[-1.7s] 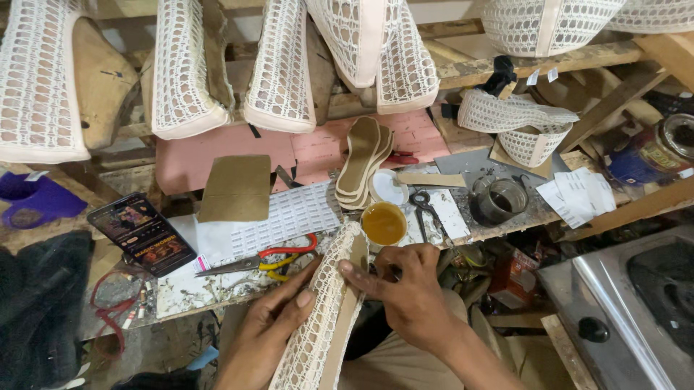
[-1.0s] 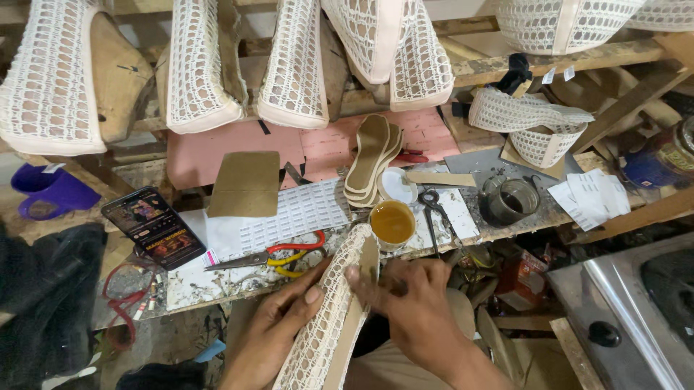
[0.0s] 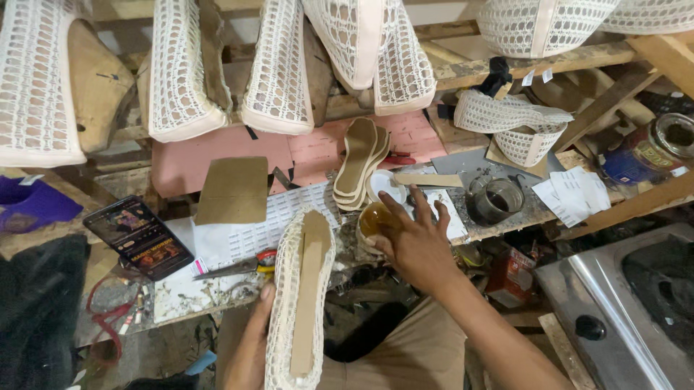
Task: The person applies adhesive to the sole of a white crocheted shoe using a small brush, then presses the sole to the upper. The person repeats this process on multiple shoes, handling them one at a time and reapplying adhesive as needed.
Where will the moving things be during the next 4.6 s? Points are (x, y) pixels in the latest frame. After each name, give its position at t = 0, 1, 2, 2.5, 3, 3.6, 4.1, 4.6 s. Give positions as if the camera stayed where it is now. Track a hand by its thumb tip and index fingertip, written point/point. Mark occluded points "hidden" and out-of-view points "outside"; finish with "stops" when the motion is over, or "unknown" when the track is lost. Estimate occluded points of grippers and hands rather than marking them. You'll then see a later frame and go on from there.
white crocheted shoe on a wooden last: (300, 300) (317, 299) (319, 295) (326, 305) (326, 300) (315, 302) (307, 301) (321, 296)
left hand: (265, 288)/(294, 279) (301, 281)/(310, 253) (303, 277)/(308, 251) (307, 286)/(313, 258) (309, 286)/(315, 255) (298, 281)/(311, 259) (284, 273)/(304, 261) (299, 267)/(314, 252)
right hand: (375, 245)/(379, 228) (372, 300)/(351, 262) (379, 330)/(335, 307) (393, 284)/(341, 272) (367, 340)/(327, 355) (361, 337)/(316, 340) (381, 237)/(388, 223) (374, 307)/(343, 266)

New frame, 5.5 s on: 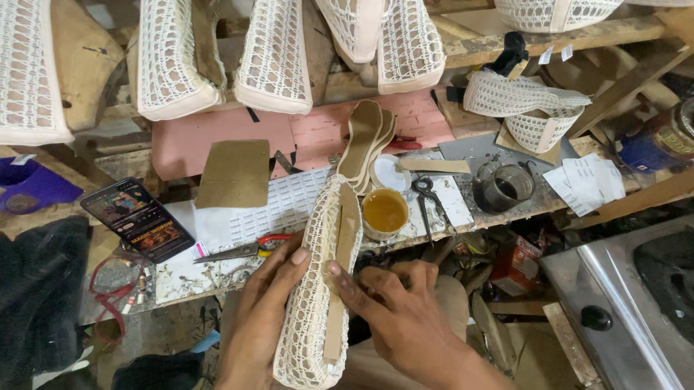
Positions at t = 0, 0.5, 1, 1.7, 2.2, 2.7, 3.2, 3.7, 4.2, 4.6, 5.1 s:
white crocheted shoe on a wooden last: (320, 284) (320, 287) (329, 295) (324, 292) (314, 281) (318, 286) (334, 301) (340, 305) (337, 306) (316, 283) (259, 260)
left hand: (303, 258)/(316, 240) (305, 257)/(318, 234) (316, 264)/(327, 242) (311, 257)/(309, 244) (302, 263)/(286, 233) (302, 267)/(307, 236) (300, 304)/(323, 265) (312, 307)/(331, 269) (321, 281)/(341, 261) (249, 312)/(290, 238) (239, 292)/(247, 295)
right hand: (375, 309)/(333, 276) (371, 311)/(345, 285) (392, 300)/(339, 311) (356, 369)/(328, 364) (368, 360)/(349, 342) (378, 325)/(331, 309) (386, 297)/(352, 289) (425, 277)/(374, 248) (370, 383)/(335, 387) (336, 344)/(383, 255) (382, 232)/(386, 196)

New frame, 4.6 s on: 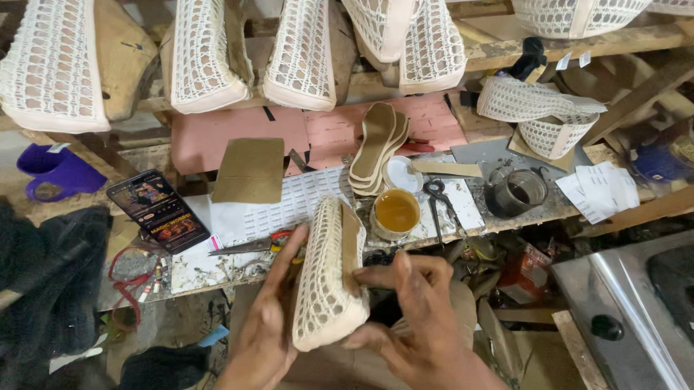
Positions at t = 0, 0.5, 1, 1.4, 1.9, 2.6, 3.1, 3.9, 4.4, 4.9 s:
white crocheted shoe on a wooden last: (330, 276) (272, 255) (300, 282) (321, 278) (319, 286) (321, 291) (337, 293) (328, 291) (322, 297) (312, 294)
left hand: (266, 301)/(305, 232) (251, 284)/(259, 288) (296, 309)/(279, 272) (326, 297)/(304, 267) (322, 318)/(304, 275) (327, 312)/(313, 265) (338, 327)/(324, 267) (302, 247)/(323, 223) (301, 248)/(322, 231) (290, 233)/(320, 237)
right hand: (346, 338)/(398, 251) (393, 232)/(398, 197) (412, 210)/(400, 211) (355, 324)/(329, 279) (368, 323)/(333, 288) (382, 311)/(333, 300) (388, 282)/(346, 285) (390, 259)/(363, 206) (403, 264)/(345, 237) (402, 265)/(362, 236)

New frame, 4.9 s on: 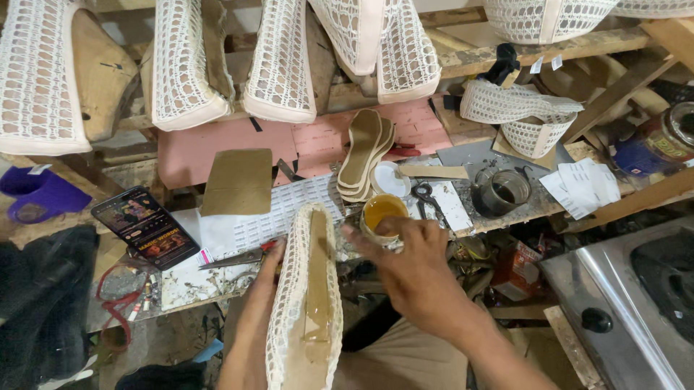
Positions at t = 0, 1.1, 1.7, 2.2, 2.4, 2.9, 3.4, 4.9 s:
left hand: (281, 242)/(311, 245) (287, 280)/(294, 252) (291, 285)/(292, 248) (292, 285)/(291, 248) (294, 286)/(293, 246) (289, 282)/(285, 247) (280, 282)/(289, 249) (266, 282)/(297, 268)
right hand: (393, 269)/(352, 243) (381, 269)/(364, 233) (391, 264)/(355, 229) (394, 260)/(349, 239) (391, 261)/(351, 242) (381, 284)/(341, 261) (374, 287)/(332, 277) (374, 243)/(381, 218)

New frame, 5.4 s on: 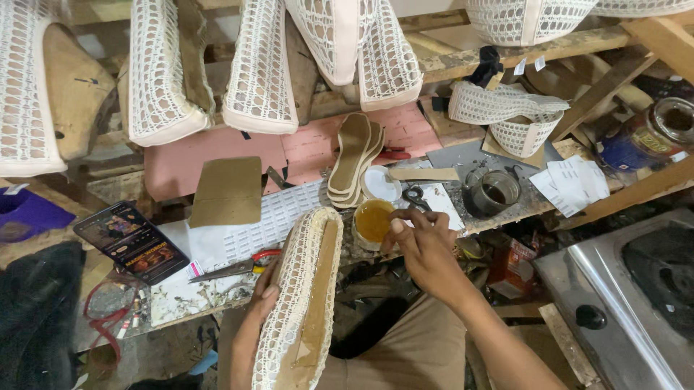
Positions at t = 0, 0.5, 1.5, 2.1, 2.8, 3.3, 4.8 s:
white crocheted shoe on a wooden last: (298, 303) (304, 302) (304, 299) (305, 301) (305, 303) (303, 309) (311, 271)
left hand: (283, 270)/(286, 246) (282, 283)/(283, 253) (272, 290)/(281, 256) (272, 293)/(279, 253) (276, 297)/(286, 258) (267, 301)/(300, 274) (281, 256)/(316, 239)
right hand: (394, 224)/(385, 223) (379, 284)/(333, 258) (367, 323)/(323, 302) (359, 343)/(315, 334) (380, 296)/(331, 267) (367, 310)/(319, 302) (377, 228)/(386, 211)

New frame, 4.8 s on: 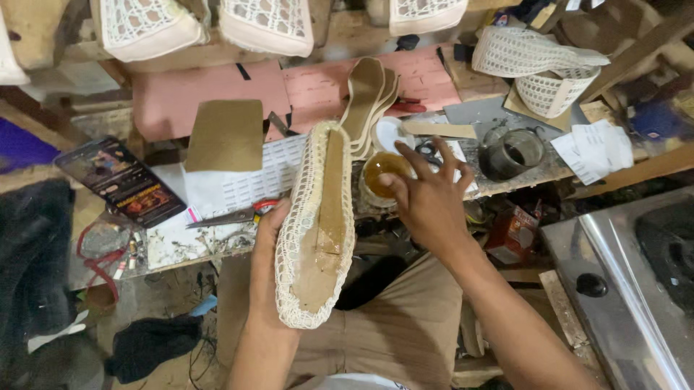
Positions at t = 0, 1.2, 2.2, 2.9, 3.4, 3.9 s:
white crocheted shoe on a wooden last: (314, 225) (326, 232) (327, 243) (328, 245) (329, 245) (318, 220)
left hand: (283, 208)/(321, 193) (302, 215)/(294, 180) (303, 215)/(308, 184) (305, 218)/(305, 185) (303, 216)/(309, 190) (269, 211)/(298, 191)
right hand: (384, 186)/(395, 169) (379, 270)/(346, 229) (382, 289)/(329, 290) (361, 308)/(317, 309) (372, 302)/(321, 308) (327, 289)/(401, 261)

